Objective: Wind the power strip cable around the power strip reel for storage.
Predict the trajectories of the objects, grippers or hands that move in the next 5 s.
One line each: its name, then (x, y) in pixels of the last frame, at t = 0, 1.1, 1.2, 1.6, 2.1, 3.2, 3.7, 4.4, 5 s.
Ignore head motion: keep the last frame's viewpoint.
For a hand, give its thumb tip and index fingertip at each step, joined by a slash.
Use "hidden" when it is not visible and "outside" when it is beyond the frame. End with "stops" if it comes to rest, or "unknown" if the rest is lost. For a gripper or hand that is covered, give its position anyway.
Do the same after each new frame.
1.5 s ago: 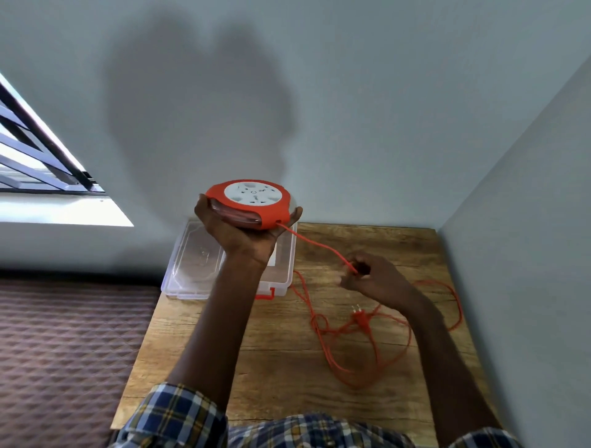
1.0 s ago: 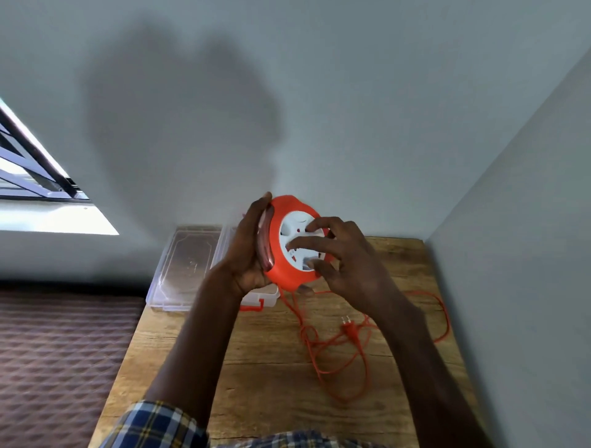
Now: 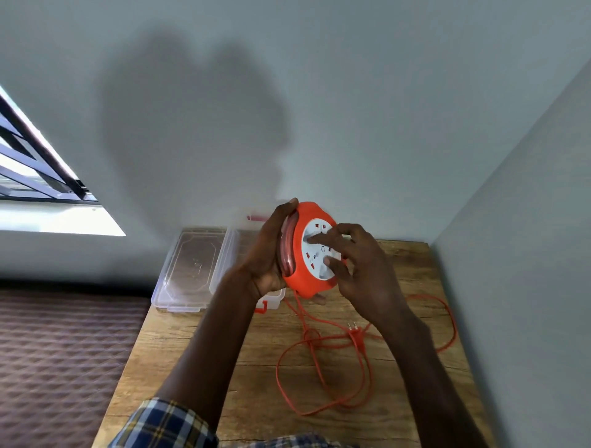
left hand: (292, 204)/(328, 224) (289, 201)/(326, 219) (292, 202)/(329, 221) (297, 202)/(328, 222) (291, 201)/(323, 223) (294, 204)/(328, 227) (300, 198)/(329, 222) (291, 194)/(326, 216) (306, 197)/(338, 219)
right hand: (326, 260)/(314, 236) (321, 268)/(309, 231) (322, 268)/(312, 231) (317, 240)/(334, 220) (324, 267)/(305, 236) (335, 271)/(301, 256) (315, 263)/(313, 226) (331, 263)/(308, 237) (313, 243)/(335, 219)

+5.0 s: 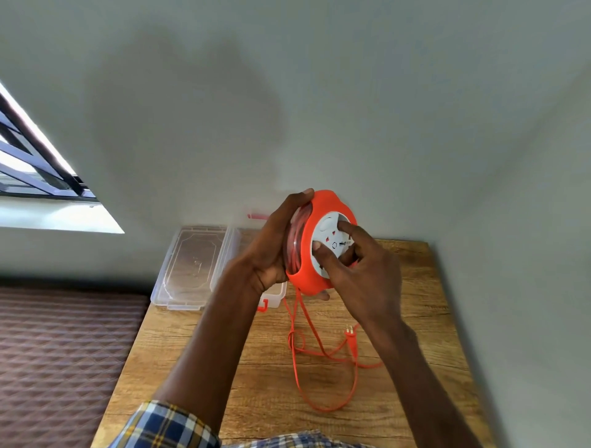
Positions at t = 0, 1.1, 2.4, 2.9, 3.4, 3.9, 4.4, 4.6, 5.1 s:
right hand: (316, 242)/(338, 219) (316, 240)/(338, 217) (324, 252)/(325, 224) (337, 274)/(309, 256) (314, 250)/(341, 222) (327, 264)/(318, 230) (331, 267)/(319, 234) (334, 273)/(311, 247) (309, 249)/(337, 220)

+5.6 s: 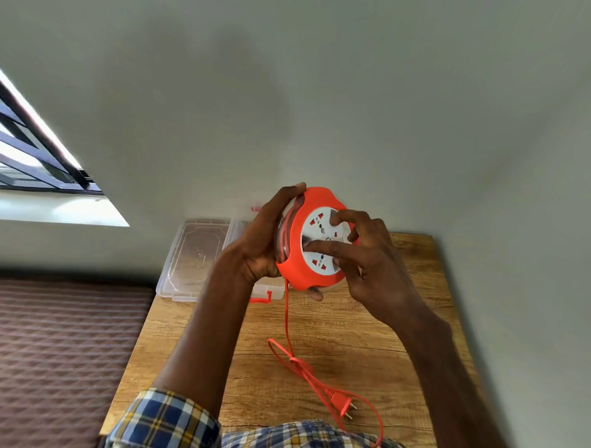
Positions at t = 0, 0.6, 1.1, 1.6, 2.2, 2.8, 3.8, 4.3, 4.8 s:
orange and white power strip reel with cable: (315, 238) (319, 235) (316, 225) (249, 212) (246, 221) (257, 222) (265, 221) (273, 221) (277, 222)
left hand: (302, 193)/(334, 216) (307, 189)/(338, 212) (292, 182)/(329, 199) (214, 204)/(257, 189) (209, 213)/(247, 200) (220, 210)/(260, 198) (230, 207)/(270, 200) (240, 205)/(278, 198) (243, 205)/(282, 199)
right hand: (334, 266)/(314, 237) (313, 238)/(337, 208) (329, 239)/(335, 211) (309, 282)/(306, 261) (375, 254)/(368, 262) (326, 264)/(318, 234) (326, 264)/(317, 246) (329, 258)/(324, 255) (332, 269)/(330, 259)

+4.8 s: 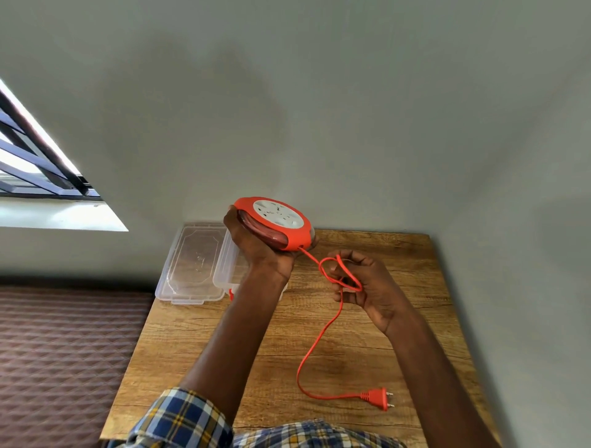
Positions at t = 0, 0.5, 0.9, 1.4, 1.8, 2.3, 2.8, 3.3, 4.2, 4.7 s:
orange and white power strip reel with cable: (273, 223) (266, 222) (270, 220) (274, 222) (269, 221) (268, 219) (266, 221) (262, 220) (272, 222) (267, 221)
right hand: (329, 268)/(326, 259) (343, 271)/(329, 243) (327, 265)/(325, 248) (332, 264)/(333, 261) (356, 259)/(339, 243) (358, 251)/(340, 240) (346, 250)/(347, 251) (349, 258)/(347, 248) (365, 233)/(358, 246) (365, 248)/(358, 238)

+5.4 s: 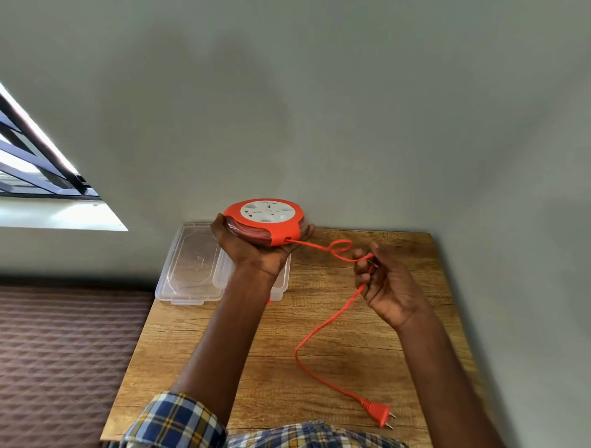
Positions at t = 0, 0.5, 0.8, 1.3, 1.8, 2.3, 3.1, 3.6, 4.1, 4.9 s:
orange and white power strip reel with cable: (264, 221) (263, 219) (240, 214) (265, 210) (298, 227) (298, 242) (299, 240) (299, 238) (307, 235) (305, 233)
left hand: (234, 207)/(276, 200) (231, 208)/(271, 194) (204, 207)/(247, 189) (233, 194)/(278, 184) (272, 184)/(311, 202) (283, 196)/(316, 223) (282, 196)/(314, 222) (281, 192)/(315, 215) (292, 189)/(322, 212) (284, 189)/(323, 213)
right hand: (371, 246)/(365, 251) (326, 238)/(327, 226) (345, 268)/(338, 240) (369, 251)/(357, 231) (323, 238)/(291, 216) (323, 262)/(290, 238) (325, 261)/(292, 236) (323, 263)/(295, 230) (300, 242)/(323, 208) (319, 253)/(302, 219)

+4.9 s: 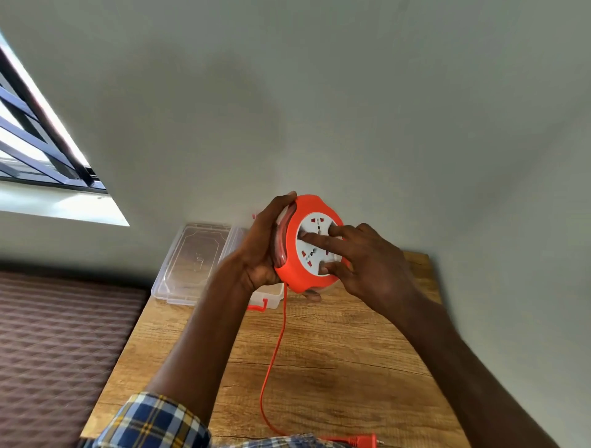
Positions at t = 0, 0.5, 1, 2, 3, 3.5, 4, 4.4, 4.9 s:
orange and white power strip reel with cable: (309, 243) (316, 246) (310, 245) (309, 241) (308, 242) (308, 248) (308, 250) (311, 249) (265, 238)
left hand: (293, 199)/(328, 224) (300, 203)/(332, 225) (291, 200)/(327, 223) (292, 196)/(323, 221) (294, 199)/(325, 223) (295, 204)/(324, 226) (299, 208)/(324, 230) (296, 206)/(323, 227) (237, 220)/(271, 218)
right hand: (321, 263)/(308, 229) (315, 229)/(336, 227) (321, 265)/(311, 227) (323, 263)/(312, 226) (317, 243)/(321, 219) (318, 271)/(308, 233) (303, 265)/(316, 227) (303, 250)/(327, 225) (306, 257)/(313, 257)

